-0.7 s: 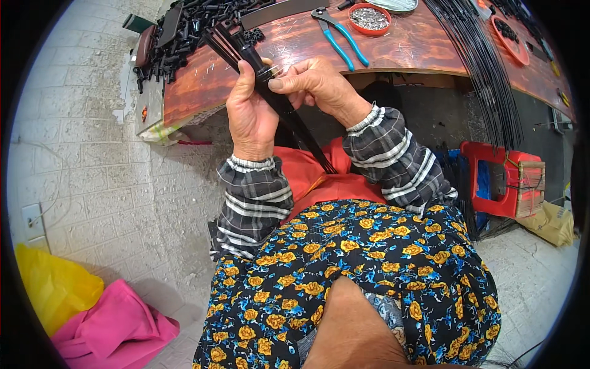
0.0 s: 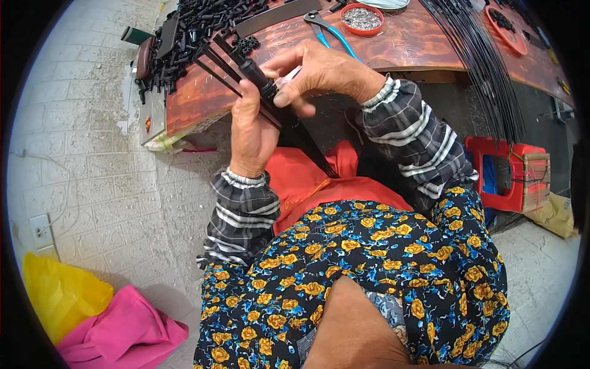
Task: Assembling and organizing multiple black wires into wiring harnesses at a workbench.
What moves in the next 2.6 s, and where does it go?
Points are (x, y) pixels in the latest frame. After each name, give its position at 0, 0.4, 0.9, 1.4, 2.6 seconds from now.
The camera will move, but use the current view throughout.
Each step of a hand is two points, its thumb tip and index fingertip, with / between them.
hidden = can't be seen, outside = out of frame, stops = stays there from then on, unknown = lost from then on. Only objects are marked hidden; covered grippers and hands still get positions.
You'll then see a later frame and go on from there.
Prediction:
black umbrella rib and shaft bundle: (275, 103) (265, 104) (267, 109) (266, 109) (254, 110)
blue-handled pliers: (326, 31) (326, 31) (326, 31) (326, 31) (330, 50)
left hand: (240, 81)/(276, 75) (228, 93)/(264, 77) (229, 94)/(274, 75) (230, 94)/(274, 73) (208, 104)/(267, 78)
right hand: (274, 97)/(264, 77) (264, 108)/(258, 86) (272, 91)/(275, 102) (280, 86)/(278, 81) (351, 72)/(342, 42)

